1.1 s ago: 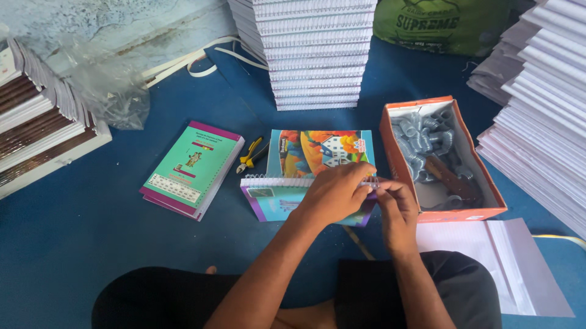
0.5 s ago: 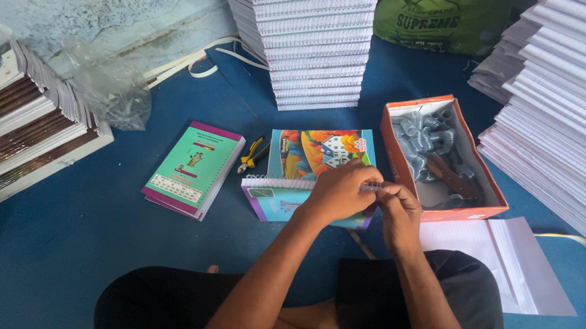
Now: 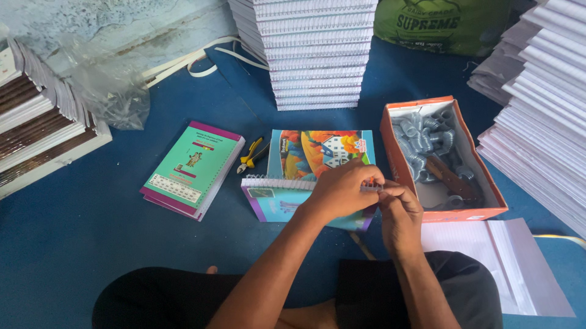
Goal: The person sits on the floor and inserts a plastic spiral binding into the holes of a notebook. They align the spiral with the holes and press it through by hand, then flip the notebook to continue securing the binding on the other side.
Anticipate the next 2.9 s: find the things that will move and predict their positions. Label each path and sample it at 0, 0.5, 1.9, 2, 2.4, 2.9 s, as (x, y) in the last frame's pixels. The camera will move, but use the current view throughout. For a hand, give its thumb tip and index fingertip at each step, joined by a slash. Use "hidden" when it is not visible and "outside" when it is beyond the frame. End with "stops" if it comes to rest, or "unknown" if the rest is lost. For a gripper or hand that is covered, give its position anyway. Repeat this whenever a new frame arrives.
teal and purple spiral-bound notebook: (301, 198) (303, 199) (306, 200) (307, 201) (316, 200) (320, 203)
left hand: (378, 195)/(377, 183) (375, 190)/(378, 182) (380, 195)/(375, 185) (379, 196)/(374, 185) (336, 197)/(342, 173) (272, 203)/(264, 185)
right hand: (386, 194)/(382, 194) (384, 193)/(380, 192) (395, 186)/(392, 188) (389, 185)/(386, 186) (368, 199)/(372, 179) (365, 203)/(373, 185)

